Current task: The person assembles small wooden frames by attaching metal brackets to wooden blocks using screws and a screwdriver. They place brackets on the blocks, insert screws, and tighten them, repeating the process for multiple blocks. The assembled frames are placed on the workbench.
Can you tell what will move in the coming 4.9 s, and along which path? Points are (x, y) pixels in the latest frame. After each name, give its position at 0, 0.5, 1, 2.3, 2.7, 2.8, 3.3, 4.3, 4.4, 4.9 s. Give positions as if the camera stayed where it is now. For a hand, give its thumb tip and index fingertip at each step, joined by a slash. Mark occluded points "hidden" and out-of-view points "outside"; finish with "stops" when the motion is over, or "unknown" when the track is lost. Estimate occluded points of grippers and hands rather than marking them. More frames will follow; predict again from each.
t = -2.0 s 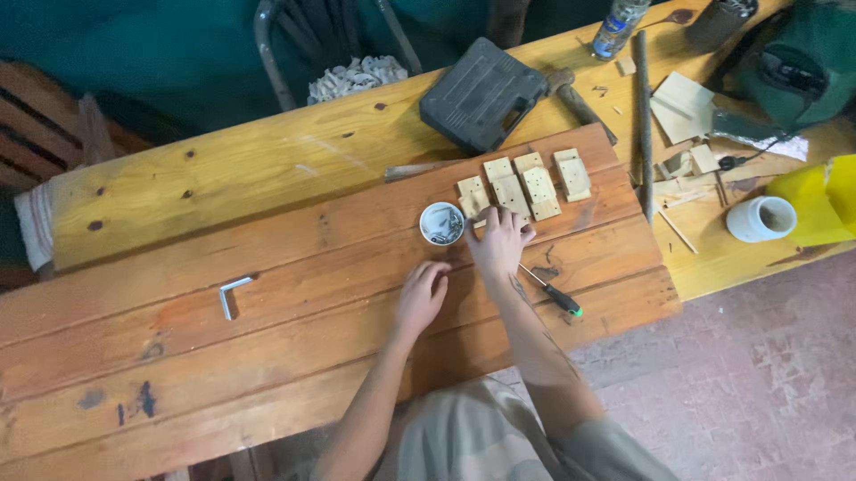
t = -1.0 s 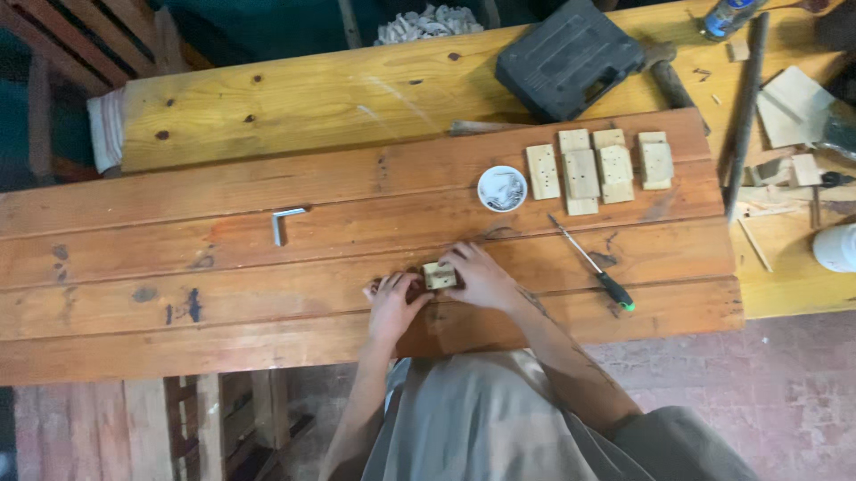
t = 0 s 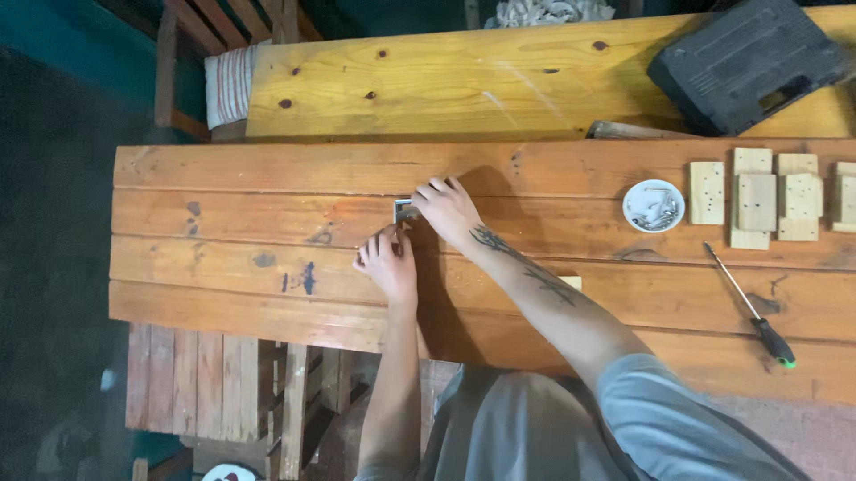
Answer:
metal L-bracket: hidden (533, 269) (562, 298) (567, 264) stops
left hand: (399, 236)/(395, 229) (522, 275)/(521, 256) (458, 247)/(458, 240) (560, 279)/(562, 266) (561, 282)/(563, 268) (559, 283)/(561, 269) (558, 284)/(557, 267) (560, 279)/(566, 258) stops
right hand: (418, 207)/(420, 201) (547, 268)/(547, 266) (576, 295)/(576, 293) (575, 276)/(573, 267) stops

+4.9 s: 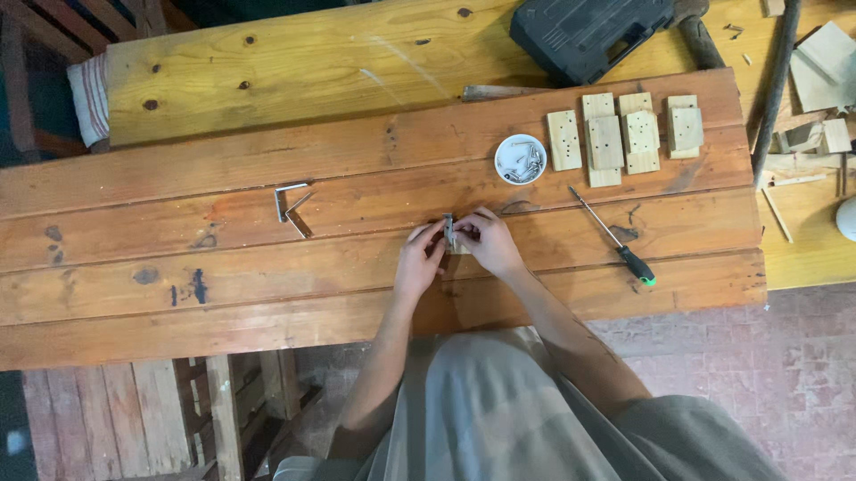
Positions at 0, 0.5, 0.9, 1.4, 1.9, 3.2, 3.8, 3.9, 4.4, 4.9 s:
small square wooden block: (457, 242) (457, 243) (456, 243) (458, 242) (459, 238) (457, 228) (457, 217) (460, 225) stops
screwdriver with black and green handle: (619, 244) (619, 244) (619, 244) (619, 244) (619, 244) (619, 244) (619, 244) (619, 244) (616, 247) (489, 223)
right hand: (457, 235)/(457, 228) (457, 236)/(457, 229) (457, 235)/(457, 229) (456, 235)/(457, 230) (512, 167)/(513, 161) (454, 240)/(453, 236) (460, 232)/(461, 227) (503, 222)/(507, 220) (621, 263)/(636, 245) (485, 224)/(502, 205)

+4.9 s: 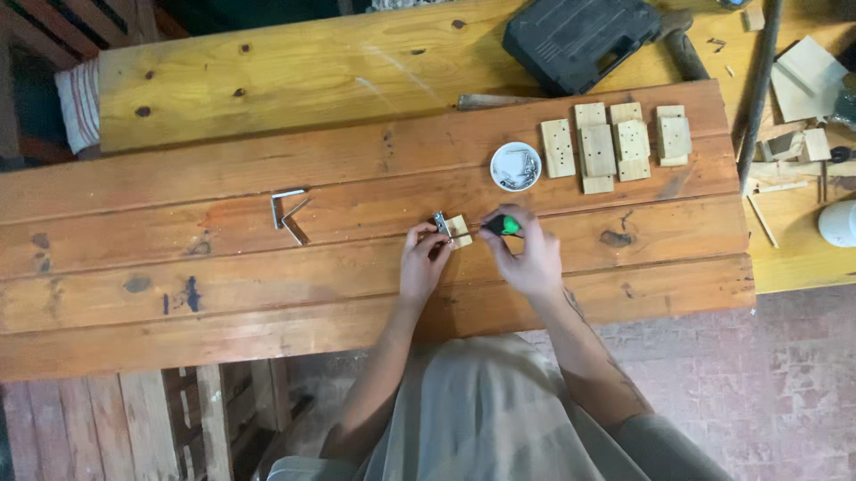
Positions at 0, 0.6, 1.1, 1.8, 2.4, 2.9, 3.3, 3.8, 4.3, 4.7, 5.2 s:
screwdriver with black and green handle: (490, 227) (484, 235) (461, 236) hidden hidden (455, 232) (456, 235) (462, 230) (549, 232) (524, 239) (538, 243)
left hand: (450, 244)/(446, 239) (448, 245)/(445, 240) (449, 245)/(446, 240) (450, 245)/(445, 239) (450, 246)/(444, 241) (451, 247)/(444, 243) (449, 246)/(444, 243) (450, 248)/(444, 243) (454, 252)/(452, 245) (458, 257)/(453, 243) (467, 261)/(432, 206)
right hand: (485, 228)/(503, 209) (478, 234)/(495, 222) (455, 240)/(461, 215) (451, 244)/(441, 225) (459, 253)/(445, 232) (449, 240)/(467, 231) (476, 247)/(475, 232) (458, 240)/(469, 233) (570, 237)/(573, 233) (540, 225)/(547, 218) (517, 177)/(516, 182)

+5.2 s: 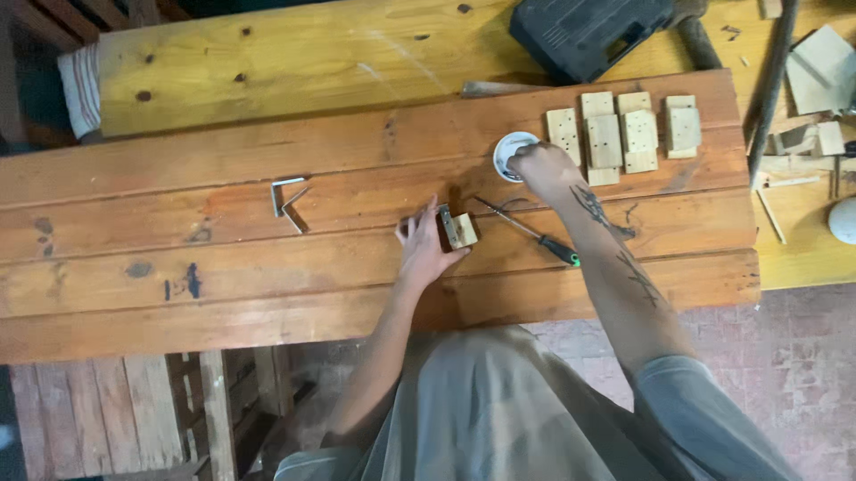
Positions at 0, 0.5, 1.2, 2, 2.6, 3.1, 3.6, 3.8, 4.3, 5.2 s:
screwdriver with black and green handle: (539, 238) (539, 238) (539, 238) (539, 238) (539, 238) (545, 233) (467, 212) (464, 214) (467, 213) (443, 198)
left hand: (466, 254)/(432, 198) (469, 254)/(441, 213) (467, 254)/(442, 209) (464, 254)/(438, 210) (447, 227)/(446, 220) stops
right hand: (519, 168)/(517, 173) (520, 159)/(518, 159) (520, 162)/(514, 164) (446, 223)/(447, 219) (473, 225)/(476, 219) (552, 247)/(577, 227) (461, 216)/(474, 201) (459, 218)/(470, 204) (456, 216)/(466, 200) (449, 207)/(442, 194)

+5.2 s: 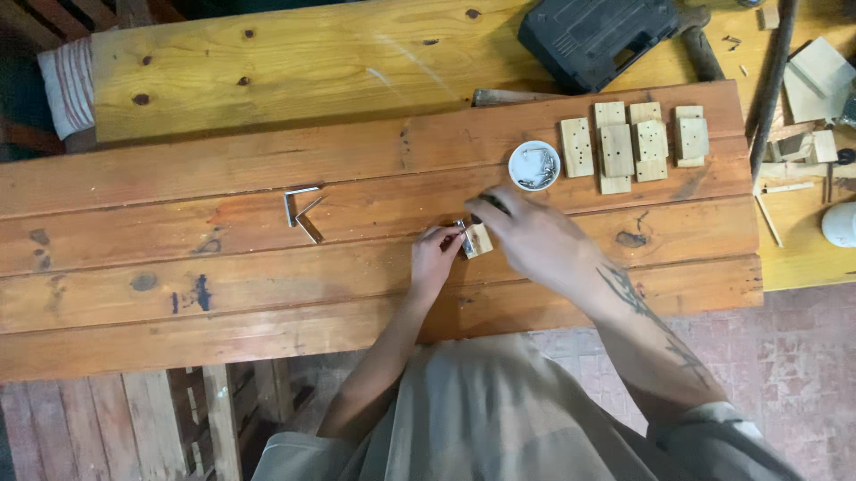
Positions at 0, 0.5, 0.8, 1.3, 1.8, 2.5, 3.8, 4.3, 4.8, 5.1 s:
screwdriver with black and green handle: (480, 214) (471, 227) (482, 221) (495, 222) (483, 231) hidden hidden hidden hidden hidden
right hand: (486, 223)/(479, 210) (469, 242)/(466, 211) (475, 232)/(477, 207) (487, 228)/(493, 212) (474, 229)/(481, 211) (470, 230)/(477, 214) (465, 233)/(484, 221) (458, 234)/(484, 223) (475, 229)/(492, 219) (483, 240)/(479, 217)

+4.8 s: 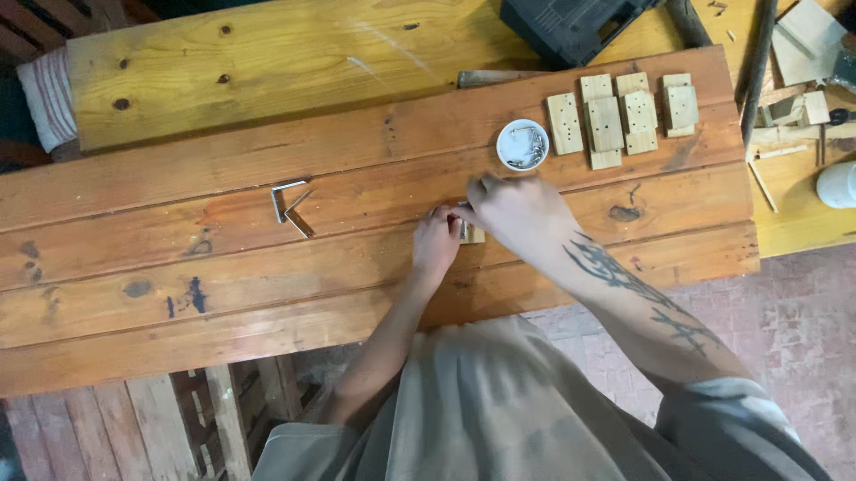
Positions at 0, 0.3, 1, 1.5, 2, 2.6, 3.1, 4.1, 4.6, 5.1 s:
small square wooden block: (472, 232) (472, 233) (472, 230) (480, 237) (473, 254) (472, 259) (470, 258) (468, 256) (442, 265) (434, 233)
metal L-bracket: (463, 227) (463, 224) (463, 218) (478, 219) (479, 239) (478, 245) (475, 244) (473, 241) (453, 244) (450, 229)
screwdriver with black and green handle: hidden hidden (501, 209) (596, 222) (579, 219) stops
rectangular drilled wooden block: (564, 123) (564, 123) (564, 123) (564, 123) (564, 123) (574, 129) (493, 201) (463, 224) (463, 224) (454, 225)
left hand: (457, 220)/(453, 219) (456, 218)/(457, 217) (457, 220)/(455, 216) (483, 248)/(472, 206) (468, 268)/(477, 233) (476, 271)/(473, 230) (445, 232)/(443, 211) (460, 275)/(451, 243) (449, 283)/(435, 247) (444, 247)/(424, 219)
right hand: (462, 210)/(479, 198) (471, 220)/(465, 197) (496, 209)/(516, 210) (592, 238)/(607, 224) (583, 180)/(588, 170) (567, 160)/(582, 157) (506, 219)/(519, 211) (494, 259)/(496, 242) (475, 237)/(474, 233) (463, 214)/(463, 210)

